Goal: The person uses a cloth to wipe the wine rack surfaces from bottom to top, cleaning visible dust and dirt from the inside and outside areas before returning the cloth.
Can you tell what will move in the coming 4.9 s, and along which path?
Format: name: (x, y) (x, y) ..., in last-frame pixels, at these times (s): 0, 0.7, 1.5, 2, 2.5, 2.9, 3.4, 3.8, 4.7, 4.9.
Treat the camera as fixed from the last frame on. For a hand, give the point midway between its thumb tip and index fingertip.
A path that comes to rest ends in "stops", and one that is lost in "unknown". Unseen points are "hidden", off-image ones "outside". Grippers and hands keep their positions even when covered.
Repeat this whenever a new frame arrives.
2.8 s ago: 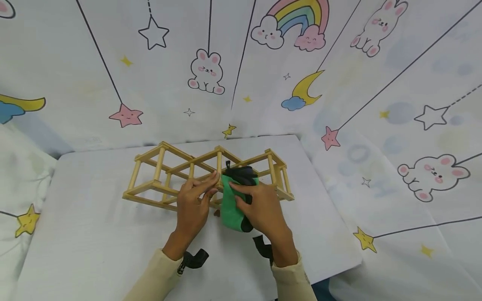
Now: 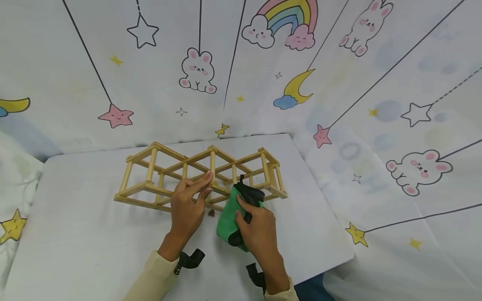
green and black cloth: (237, 214) (243, 205) (264, 190) (264, 187) (265, 182) (267, 172) (272, 160) (266, 163) (218, 199) (229, 186)
wooden wine rack: (201, 179) (202, 179) (203, 180) (203, 180) (203, 180) (205, 177) (211, 172) (213, 169) stops
left hand: (214, 182) (213, 182) (193, 183) (150, 182) (150, 184) (158, 186) (174, 184) (182, 184) stops
right hand: (242, 202) (240, 199) (262, 182) (269, 176) (270, 170) (273, 161) (277, 149) (265, 153) (217, 182) (225, 178)

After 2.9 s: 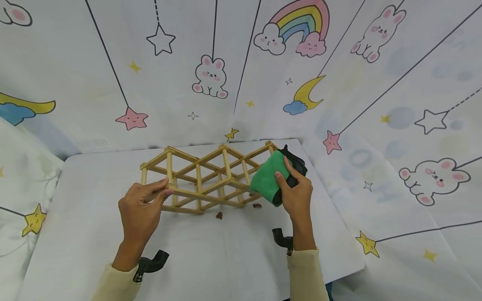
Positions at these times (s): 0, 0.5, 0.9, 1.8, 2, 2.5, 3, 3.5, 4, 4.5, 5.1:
green and black cloth: (276, 176) (282, 164) (275, 167) (227, 201) (238, 188) (232, 196) (229, 197) (226, 198) (222, 202) (225, 203) (222, 200)
wooden wine rack: (215, 179) (221, 174) stops
left hand: (170, 186) (185, 185) (193, 185) stops
right hand: (282, 165) (286, 153) (275, 157) (226, 184) (234, 180) (232, 184) unknown

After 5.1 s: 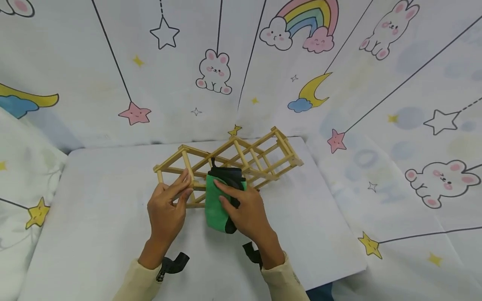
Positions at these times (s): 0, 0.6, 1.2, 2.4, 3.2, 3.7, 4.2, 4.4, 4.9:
green and black cloth: (224, 198) (218, 149) (205, 154) (208, 161) (212, 141) (213, 141) (221, 142) (215, 151) (210, 157)
right hand: (220, 192) (215, 141) (199, 146) (203, 155) (206, 139) (205, 142) (213, 145) (213, 150) (207, 157)

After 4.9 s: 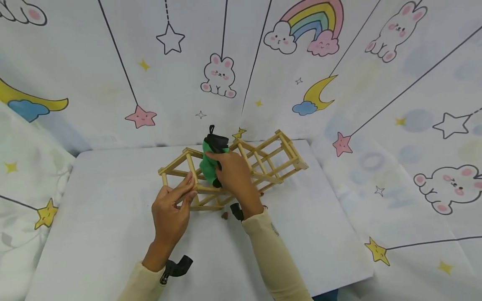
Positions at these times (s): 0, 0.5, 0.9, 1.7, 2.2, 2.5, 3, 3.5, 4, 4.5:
green and black cloth: (214, 160) (215, 162) (215, 157) (220, 139) (216, 146) (207, 144) (207, 143) (205, 142) (208, 141) (208, 139)
right hand: (211, 159) (211, 160) (212, 155) (212, 138) (211, 145) (207, 145) (205, 146) (201, 145) stops

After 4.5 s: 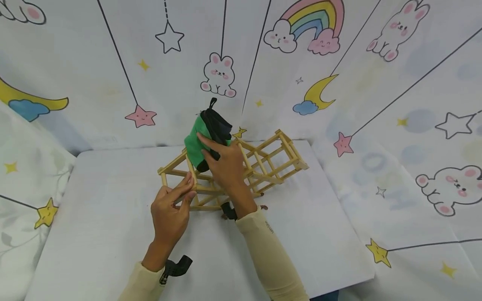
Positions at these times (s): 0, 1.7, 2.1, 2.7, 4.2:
green and black cloth: (207, 139) (219, 148) (218, 153) (217, 160) (208, 163)
right hand: (200, 144) (222, 143) unknown

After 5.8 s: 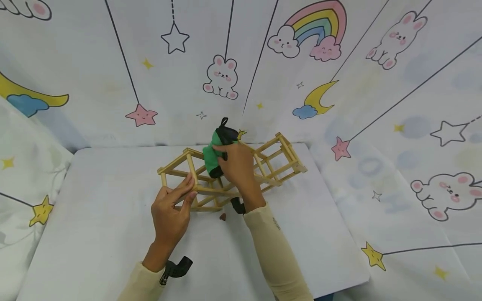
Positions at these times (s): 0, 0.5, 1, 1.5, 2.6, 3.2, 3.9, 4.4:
green and black cloth: (219, 150) (216, 160) (240, 136) (240, 151) (221, 159) (186, 144) (192, 161) (198, 159)
left hand: (196, 187) (197, 187) (196, 187) (196, 186) (170, 200) (169, 201) (171, 201) (168, 203)
right hand: (217, 148) (213, 163) (232, 138) (235, 154) (213, 161) (180, 145) (189, 159) (191, 163)

